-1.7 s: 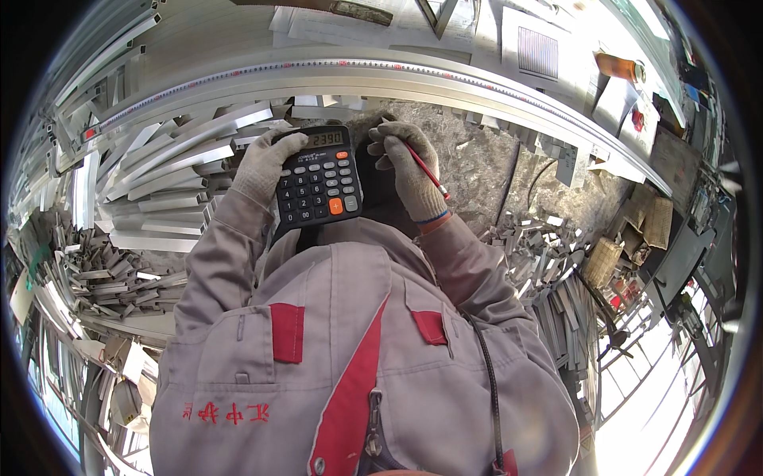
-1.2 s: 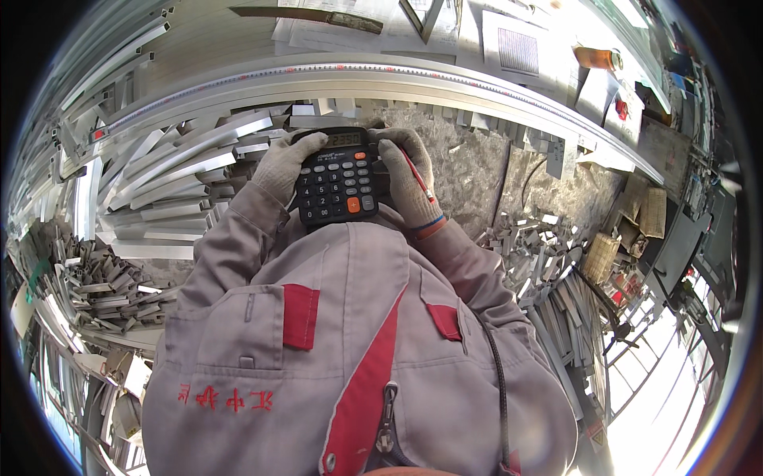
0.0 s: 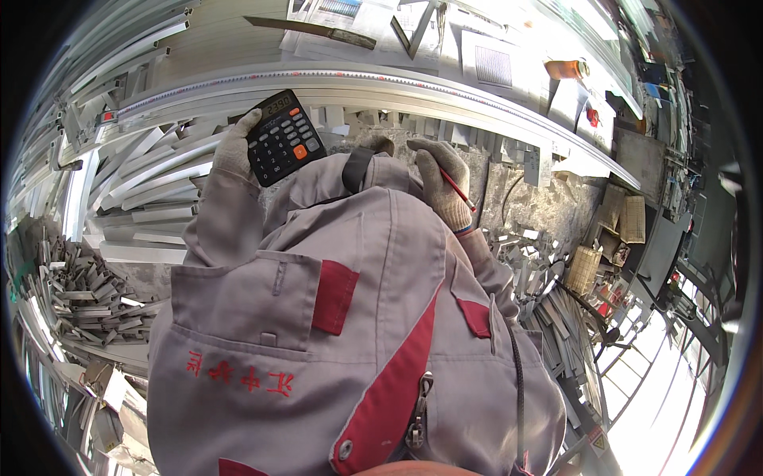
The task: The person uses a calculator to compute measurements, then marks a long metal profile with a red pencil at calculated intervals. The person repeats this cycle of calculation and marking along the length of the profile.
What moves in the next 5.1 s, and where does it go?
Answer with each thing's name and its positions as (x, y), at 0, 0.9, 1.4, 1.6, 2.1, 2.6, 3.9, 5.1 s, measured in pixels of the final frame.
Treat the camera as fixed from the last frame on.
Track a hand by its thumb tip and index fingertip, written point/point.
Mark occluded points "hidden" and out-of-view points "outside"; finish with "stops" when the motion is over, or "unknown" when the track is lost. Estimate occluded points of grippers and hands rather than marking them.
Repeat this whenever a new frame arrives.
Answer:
black calculator: (281, 137) (285, 144) (293, 133) (290, 132) (277, 149) (277, 157) (301, 149) (282, 153)
red pencil: (451, 182) (467, 163) (455, 168) (448, 169) (428, 183) (425, 172) (450, 181) (427, 161)
left hand: (257, 111)/(270, 111) (255, 121)/(266, 119) (269, 108)/(279, 110) (267, 108)/(276, 110) (255, 120)/(267, 121) (251, 136)/(262, 138) (282, 122)/(289, 128) (259, 128)/(270, 128)
right hand: (422, 156)/(416, 144) (438, 143)/(429, 134) (435, 152)/(431, 144) (429, 153)/(425, 144) (408, 166)/(406, 157) (404, 162)/(400, 152) (433, 166)/(425, 159) (406, 149)/(400, 142)

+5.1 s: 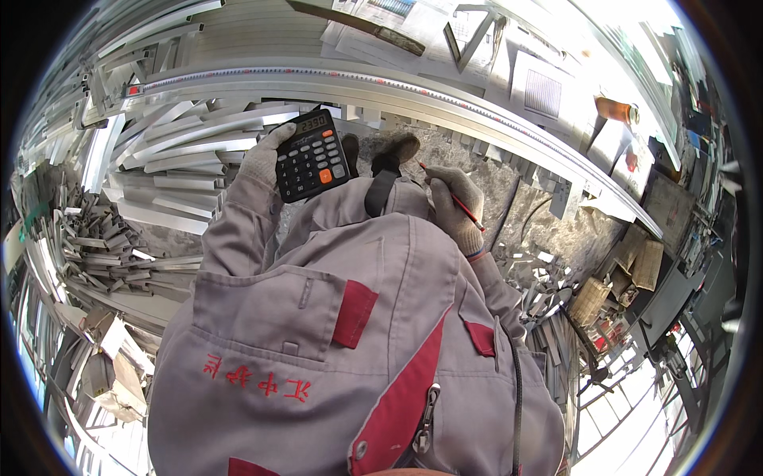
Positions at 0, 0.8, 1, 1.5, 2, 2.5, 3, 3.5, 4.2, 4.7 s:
black calculator: (310, 155) (312, 162) (311, 164) (279, 143) (189, 130) (250, 116) (328, 124) (317, 138) (298, 153) (272, 171)
red pencil: (454, 198) (486, 169) (475, 167) (451, 181) (458, 186) (460, 192) (463, 204) (459, 209) (444, 211) (439, 214)
left hand: (289, 126)/(301, 127) (294, 133)/(305, 134) (292, 134)/(305, 135) (255, 122)/(265, 122) (164, 124)/(172, 122) (227, 101)/(235, 101) (309, 96)/(317, 102) (297, 109)/(311, 115) (280, 126)/(296, 129) (254, 140)/(280, 135)
right hand: (436, 181)/(431, 172) (468, 151)/(464, 142) (456, 150)/(452, 141) (434, 168)/(429, 159) (439, 173)/(437, 164) (442, 178)/(441, 168) (446, 188)/(446, 178) (442, 191)/(442, 182) (427, 196)/(425, 188) (422, 199)/(421, 190)

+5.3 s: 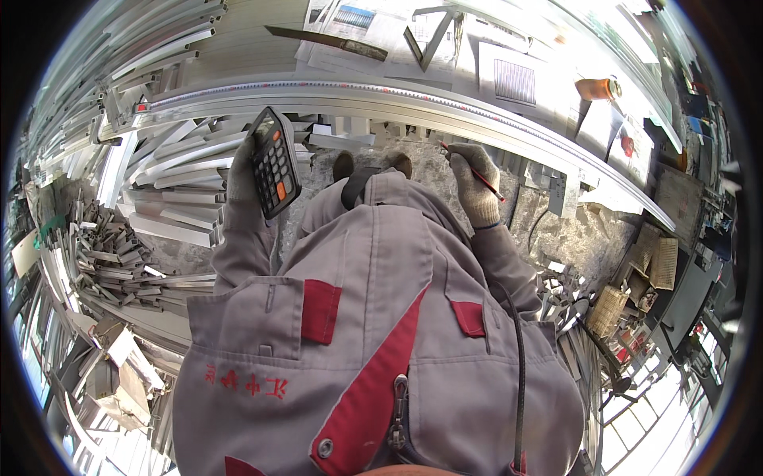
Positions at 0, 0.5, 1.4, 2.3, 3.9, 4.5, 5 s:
black calculator: (273, 163) (281, 188) (265, 169) (279, 171) (302, 174) (341, 147) (351, 142)
red pencil: (473, 173) (471, 164) (479, 177) (478, 193) (475, 189) (413, 190) (392, 175)
left hand: (246, 136)/(275, 135) (243, 165)/(278, 155) (228, 147)/(266, 142) (248, 142)/(275, 138) (274, 147)/(287, 144) (321, 112)/(327, 112) (339, 102)/(345, 102)
right hand: (454, 156)/(450, 149) (452, 153)/(446, 146) (460, 164)/(455, 159) (460, 177)/(457, 173) (454, 173)/(450, 166) (396, 177)/(387, 166) (380, 184)/(372, 168)

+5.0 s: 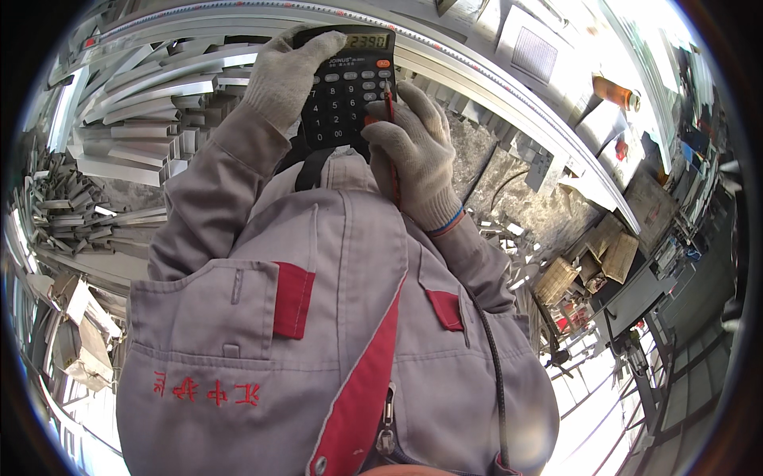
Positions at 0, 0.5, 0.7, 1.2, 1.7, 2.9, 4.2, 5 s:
black calculator: (343, 89) (350, 87) (350, 84) (350, 73) (346, 81) (358, 87) (352, 104) (348, 108)
red pencil: (392, 143) (359, 123) (351, 116) (355, 119) (418, 153) (504, 76) (463, 37) (461, 39)
left hand: (339, 36)/(345, 37) (351, 38)/(360, 35) (352, 36)/(360, 36) (336, 26)/(342, 27) (335, 36)/(337, 36) (356, 45)/(357, 47) (355, 65)/(354, 68) (349, 70)/(349, 73)
right hand: (374, 148)/(371, 131) (350, 146)/(340, 135) (343, 150)/(334, 135) (352, 155)/(343, 144) (407, 137)/(397, 130) (477, 59)/(471, 59) (433, 30)/(431, 31) (429, 31)/(429, 33)

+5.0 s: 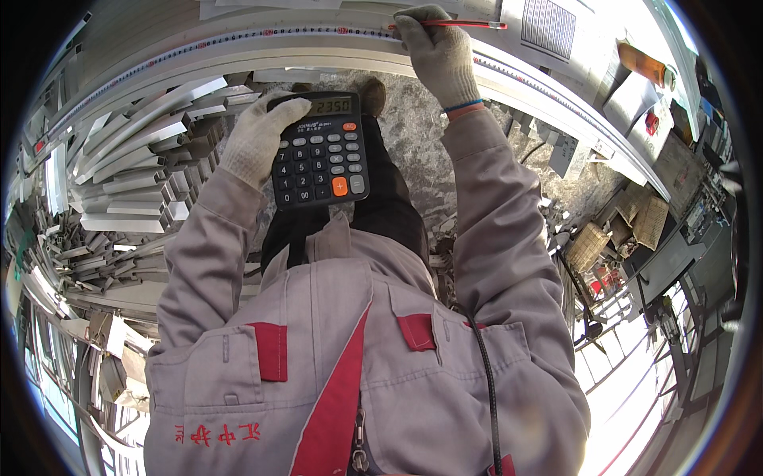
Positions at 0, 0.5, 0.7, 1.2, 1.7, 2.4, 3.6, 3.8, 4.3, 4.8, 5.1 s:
black calculator: (317, 150) (312, 152) (311, 154) (307, 155) (306, 155) (319, 142) (333, 140) (331, 139) (338, 131) (337, 137) (342, 140)
red pencil: (448, 23) (453, 31) (449, 35) (446, 38) (461, 44) (421, 192) (353, 209) (353, 210) (358, 223) (408, 212) (466, 197)
left hand: (303, 103)/(308, 101) (296, 105)/(302, 102) (295, 108)/(303, 105) (291, 110)/(297, 108) (288, 112)/(293, 109) (299, 97)/(300, 91) (328, 92)/(331, 84) (326, 92)/(327, 87) (316, 84)/(318, 78) (318, 88)/(313, 84) (324, 93)/(316, 90)
right hand: (401, 20)/(402, 22) (403, 22)/(402, 19) (400, 27)/(402, 22) (401, 26)/(404, 23) (411, 25)/(412, 22) (391, 166)/(380, 162) (341, 206)/(324, 205) (338, 209)/(324, 208) (348, 221)/(334, 221) (397, 192)/(386, 190) (444, 166)/(438, 149)

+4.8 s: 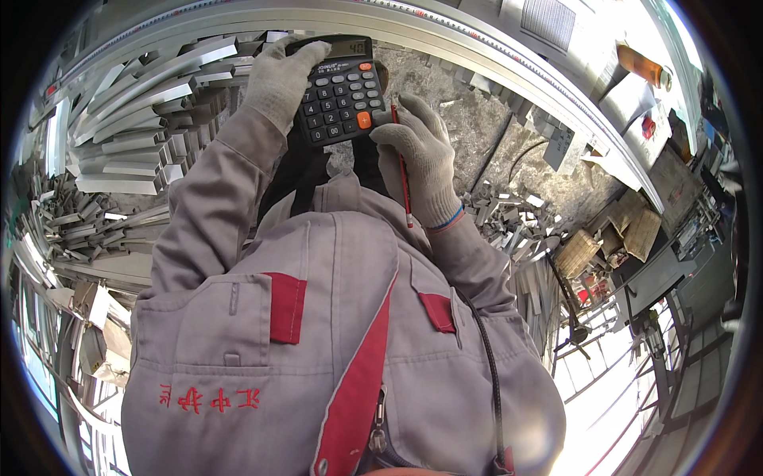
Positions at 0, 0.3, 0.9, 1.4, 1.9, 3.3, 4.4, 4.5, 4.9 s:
black calculator: (339, 92) (342, 96) (347, 97) (347, 99) (342, 102) (337, 105) (344, 92) (346, 90) (356, 91)
red pencil: (401, 162) (458, 149) (523, 63) (498, 23) (472, 15) (476, 23) (456, 126) (441, 141) (419, 147)
left hand: (326, 44)/(321, 43) (332, 50)/(323, 50) (338, 50)/(337, 48) (337, 53)/(335, 53) (332, 59)/(330, 58) (327, 62)/(323, 63) (330, 46)/(327, 46) (332, 43)/(332, 43) (349, 42)/(346, 39)
right hand: (391, 144)/(380, 136) (438, 120)/(433, 100) (491, 40)/(487, 33) (459, 13)/(456, 14) (431, 5)/(432, 5) (435, 7)/(436, 4) (423, 98)/(417, 89) (419, 113)/(411, 109) (403, 135)/(395, 128)

